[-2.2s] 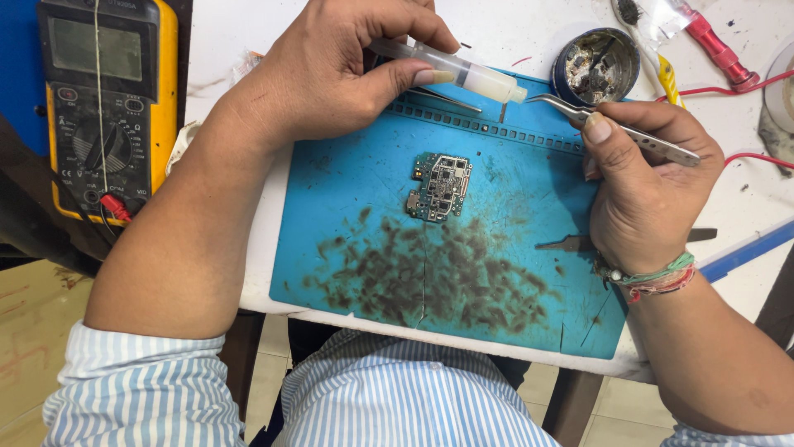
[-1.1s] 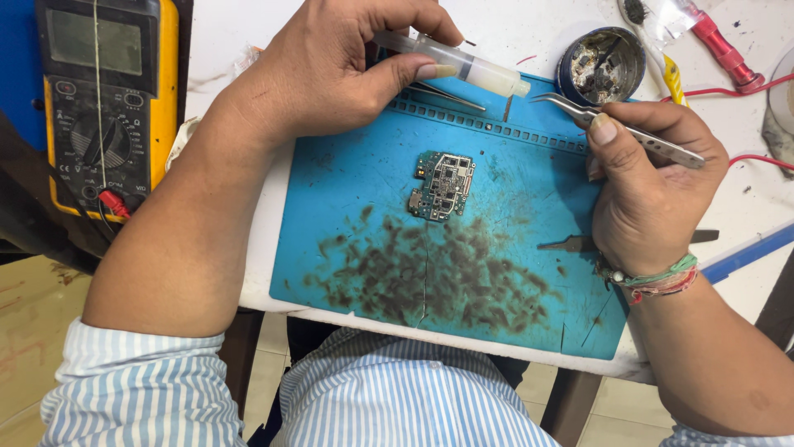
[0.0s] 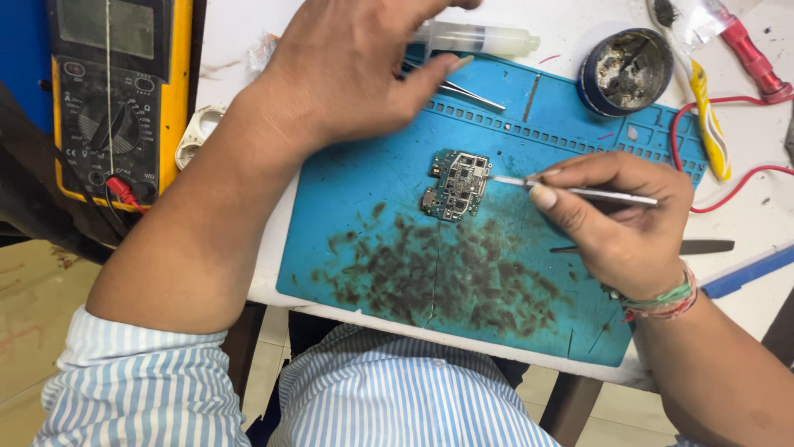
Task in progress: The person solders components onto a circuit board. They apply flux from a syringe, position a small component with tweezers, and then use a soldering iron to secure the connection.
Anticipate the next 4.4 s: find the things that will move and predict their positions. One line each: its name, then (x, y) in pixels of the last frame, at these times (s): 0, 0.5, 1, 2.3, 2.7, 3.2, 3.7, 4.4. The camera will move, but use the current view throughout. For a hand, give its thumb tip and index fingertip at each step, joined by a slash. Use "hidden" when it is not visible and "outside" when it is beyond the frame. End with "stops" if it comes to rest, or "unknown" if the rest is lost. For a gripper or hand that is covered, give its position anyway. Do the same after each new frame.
curved-tip metal tweezers: (576, 192) (569, 202) (562, 204) (564, 204) (564, 205) (560, 205) stops
left hand: (441, 74)/(456, 18) (442, 215)/(456, 147) (437, 215)/(453, 145) (434, 219)/(453, 145) stops
right hand: (546, 194)/(555, 184) (534, 205)/(545, 197) (532, 205)/(539, 196) stops

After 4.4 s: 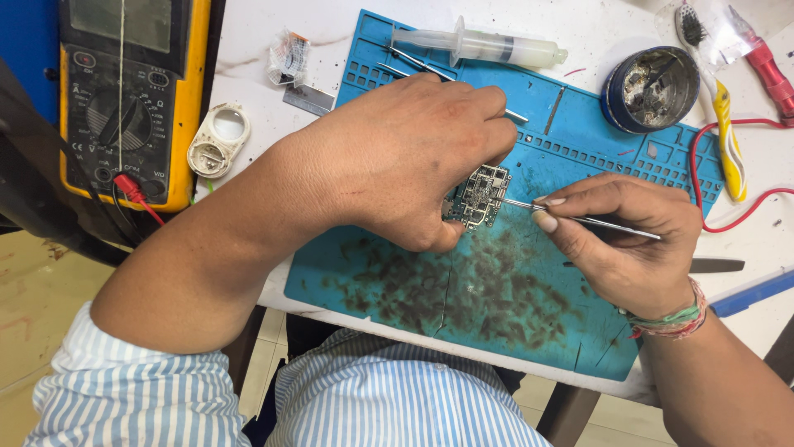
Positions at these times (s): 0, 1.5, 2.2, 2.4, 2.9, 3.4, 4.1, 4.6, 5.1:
curved-tip metal tweezers: (577, 219) (601, 205) (589, 218) (580, 221) (603, 219) (654, 171) (558, 135) (513, 124) (493, 117)
small circuit board: (476, 196) (478, 197) (478, 196) (477, 197) (479, 196) (484, 197) (430, 165) stops
left hand: (448, 228)/(475, 155) (449, 229)/(472, 159) (450, 230)/(474, 159) (450, 231)/(473, 160) (448, 229)/(474, 157) (449, 228)/(477, 160) (384, 38)/outside unknown
right hand: (548, 217)/(557, 210) (564, 205)/(579, 199) (558, 216)/(567, 210) (551, 223)/(558, 212) (566, 214)/(578, 203) (604, 160)/(625, 138) (554, 154)/(568, 136) (499, 140)/(506, 123) (479, 146)/(486, 132)

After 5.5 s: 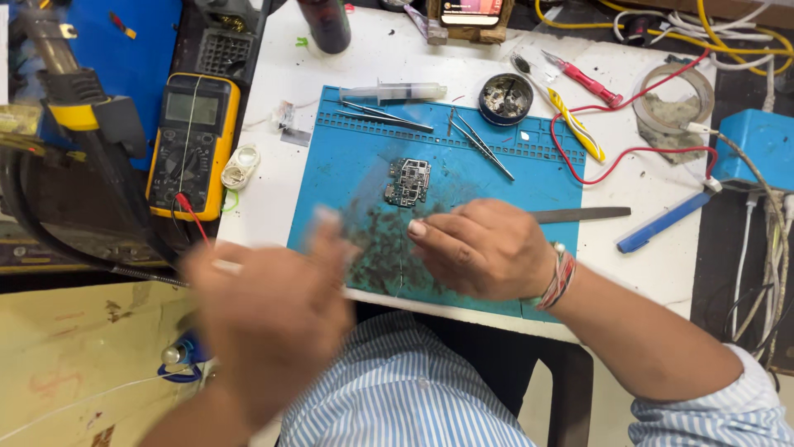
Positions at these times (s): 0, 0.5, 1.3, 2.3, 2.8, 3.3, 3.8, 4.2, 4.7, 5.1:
grey-handled soldering iron: (341, 223) (455, 180) (592, 152) (596, 264) (588, 274) stops
small circuit board: (408, 183) (408, 183) (408, 183) (453, 212) stops
left hand: (326, 261)/(327, 229) (505, 341)/(540, 282) (472, 309)/(494, 254) (435, 251)/(458, 179) stops
right hand: (426, 246)/(417, 217) (472, 214)/(509, 184) (588, 127)/(590, 120) (557, 249)/(567, 235) (545, 260)/(556, 248) (538, 264)/(548, 252) stops

